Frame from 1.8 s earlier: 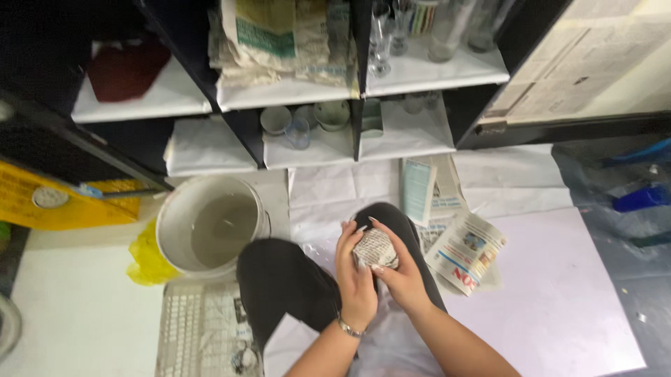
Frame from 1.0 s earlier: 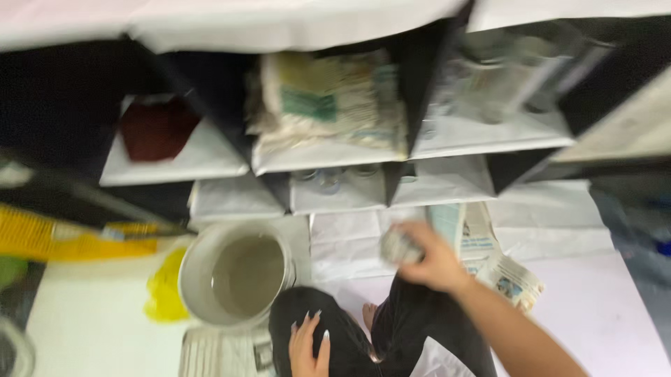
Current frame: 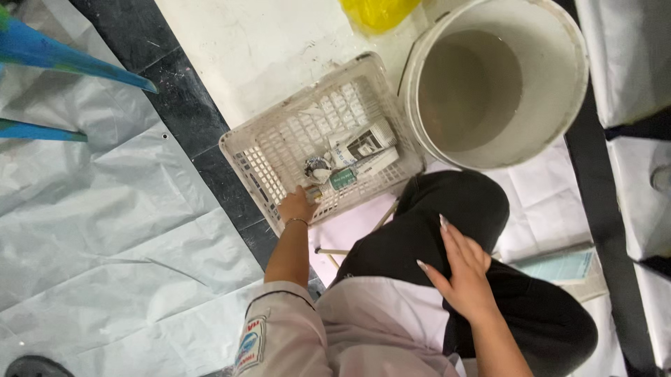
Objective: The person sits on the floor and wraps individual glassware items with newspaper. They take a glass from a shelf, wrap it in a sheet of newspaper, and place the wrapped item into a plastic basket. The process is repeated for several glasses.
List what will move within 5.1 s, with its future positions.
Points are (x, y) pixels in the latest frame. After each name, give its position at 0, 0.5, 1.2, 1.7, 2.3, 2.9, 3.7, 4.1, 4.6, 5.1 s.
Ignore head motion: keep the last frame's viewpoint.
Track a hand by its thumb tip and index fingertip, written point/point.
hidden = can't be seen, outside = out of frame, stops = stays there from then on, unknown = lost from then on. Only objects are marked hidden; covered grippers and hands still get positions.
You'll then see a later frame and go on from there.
small newspaper-wrapped glass: (310, 194) hidden hidden (315, 209) hidden hidden hidden hidden hidden hidden
left hand: (319, 206)/(300, 193) (319, 185)/(306, 175) (335, 208)/(311, 187) (328, 217)/(294, 215) (365, 223)/(348, 217) (485, 266)/(501, 228) (472, 251)/(486, 225) (472, 249)/(487, 222) (580, 325)/(604, 295) outside
right hand: (423, 267)/(442, 225) (423, 274)/(430, 240) (417, 273)/(422, 242) (421, 271)/(427, 241) (471, 298)/(477, 270) outside outside outside outside outside

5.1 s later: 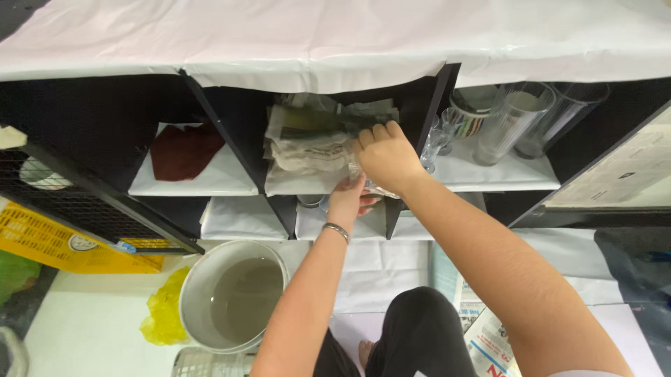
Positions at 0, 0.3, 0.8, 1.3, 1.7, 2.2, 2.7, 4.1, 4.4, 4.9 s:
newspaper sheet with green and yellow panel: (315, 131) (309, 156) (353, 319) (389, 375) outside (401, 363) (408, 334) (404, 341) (406, 328) (395, 335)
tall clear drinking glass: (512, 124) (512, 124) (512, 124) (512, 124) (512, 124) (512, 124) (512, 124) (496, 136) (482, 273) (407, 374)
left hand: (363, 173)/(364, 180) (348, 151)/(343, 153) (351, 216)/(325, 193) outside/(360, 336) (366, 368)/(361, 341) (348, 361)/(345, 367) (326, 345)/(333, 341) (348, 364)/(355, 374) (361, 366)/(366, 373) outside
right hand: (369, 154)/(368, 148) (366, 162)/(366, 149) (434, 302)/(437, 294) (453, 351)/(451, 345) (455, 368)/(468, 340) (478, 355)/(477, 348) (469, 351)/(462, 355) (477, 145)/(515, 128) (503, 272)/(525, 282) outside

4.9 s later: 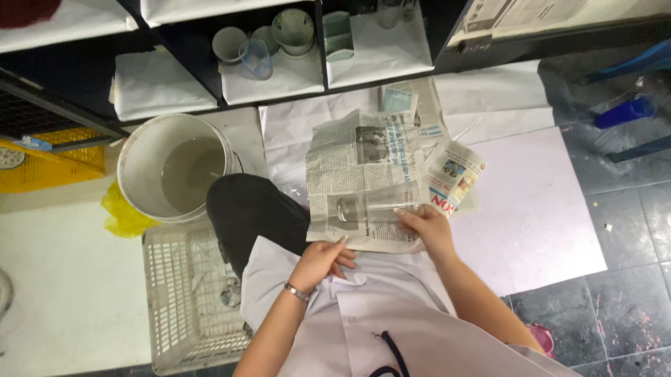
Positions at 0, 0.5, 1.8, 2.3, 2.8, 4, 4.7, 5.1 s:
newspaper sheet with green and yellow panel: (365, 183) (366, 173) (371, 160) (369, 162) (370, 161) (372, 162) (381, 168) (381, 165)
tall clear drinking glass: (374, 206) (384, 207) (381, 193) (378, 196) (378, 193) (378, 189) (382, 209) (380, 209)
left hand: (344, 238)/(352, 256) (379, 250)/(385, 193) (373, 197)/(378, 177) (366, 208)/(369, 184) (361, 202)/(369, 181) (362, 197)/(369, 182) (374, 206)/(378, 204) (365, 215)/(366, 194)
right hand: (404, 213)/(407, 216) (401, 216)/(404, 216) (383, 219)/(387, 180) (393, 215)/(386, 183) (402, 190)/(390, 182) (395, 181)/(387, 178) (400, 243)/(392, 207) (386, 224)/(379, 196)

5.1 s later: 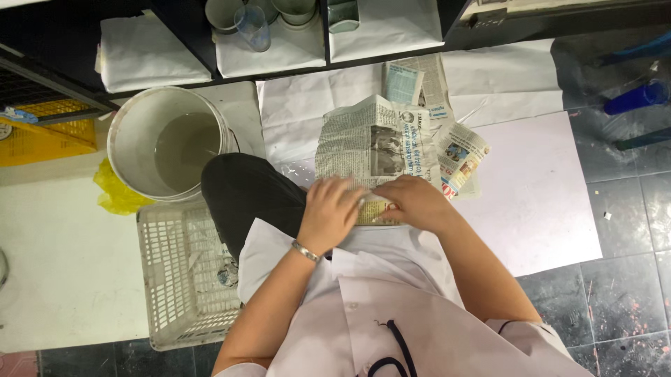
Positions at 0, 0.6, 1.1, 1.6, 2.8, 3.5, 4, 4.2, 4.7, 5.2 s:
newspaper sheet with green and yellow panel: (377, 159) (375, 176) (381, 186) (384, 187) (380, 180) (382, 173) (381, 174) (382, 175) (381, 182) (379, 184)
tall clear drinking glass: (375, 205) (384, 223) (385, 230) (385, 230) (389, 219) (389, 202) (387, 210) (389, 212) stops
left hand: (360, 210)/(361, 189) (381, 247)/(373, 210) (381, 240)/(371, 221) (332, 186)/(325, 194) (382, 243)/(381, 202) (385, 226)/(383, 191) (389, 226)/(387, 199) (389, 227)/(388, 199) (331, 185)/(307, 165) (336, 190)/(315, 157)
right hand: (382, 220)/(375, 191) (389, 211)/(386, 204) (393, 258)/(384, 212) (385, 254)/(384, 210) (391, 230)/(387, 189) (390, 217)/(389, 187) (390, 204)/(392, 189) (392, 227)/(390, 191) (391, 236)/(387, 194) (389, 237)/(388, 196)

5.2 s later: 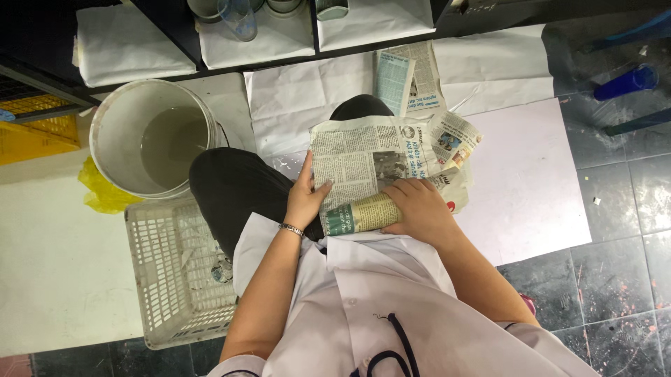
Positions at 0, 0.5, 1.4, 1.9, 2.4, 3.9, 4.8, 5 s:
newspaper sheet with green and yellow panel: (374, 178) (375, 181) (373, 191) (378, 187) (378, 196) (380, 200) (387, 196) (388, 197)
tall clear drinking glass: (384, 210) (383, 211) (375, 216) (380, 208) (380, 219) (386, 222) (396, 212) (398, 216)
left hand: (331, 184)/(308, 150) (326, 185)/(305, 154) (365, 239)/(352, 216) (362, 222)/(369, 190) (341, 174)/(316, 165) (334, 179)/(325, 191) (378, 236)/(391, 195) (382, 241)/(384, 202)
right hand: (385, 231)/(384, 190) (383, 233)/(386, 191) (384, 233)/(379, 195) (381, 228)/(376, 187) (385, 240)/(381, 202) (408, 245)/(400, 209) (417, 215)/(412, 193) (403, 238)/(406, 197)

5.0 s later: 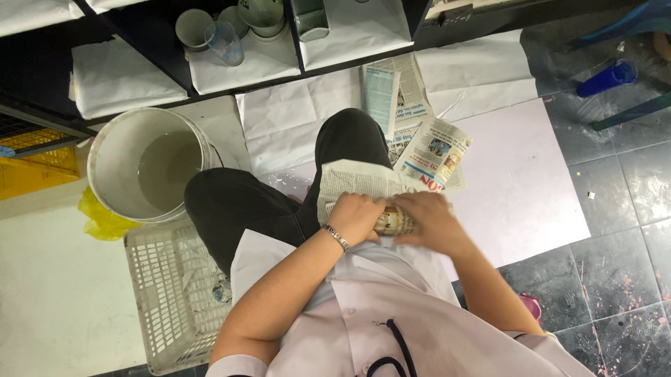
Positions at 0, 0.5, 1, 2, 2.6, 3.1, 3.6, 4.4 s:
newspaper sheet with green and yellow panel: (380, 202) (375, 195) (383, 200) (375, 199) (375, 194) (373, 187) (371, 181) (349, 240)
tall clear drinking glass: (390, 220) (392, 209) (385, 204) (377, 199) (375, 194) (373, 187) (369, 183) (346, 247)
left hand: (377, 246)/(376, 208) (384, 215)/(388, 195) (376, 235)/(366, 200) (367, 204)/(373, 186) (361, 212)/(369, 172) (368, 212)/(364, 165) (366, 199)/(353, 171) (368, 267)/(333, 219)
right hand: (396, 242)/(396, 201) (391, 237)/(391, 196) (384, 230)/(392, 189) (384, 222)/(381, 181) (385, 195)/(386, 173) (386, 207)/(380, 168) (365, 195)/(359, 165) (357, 291)/(369, 264)

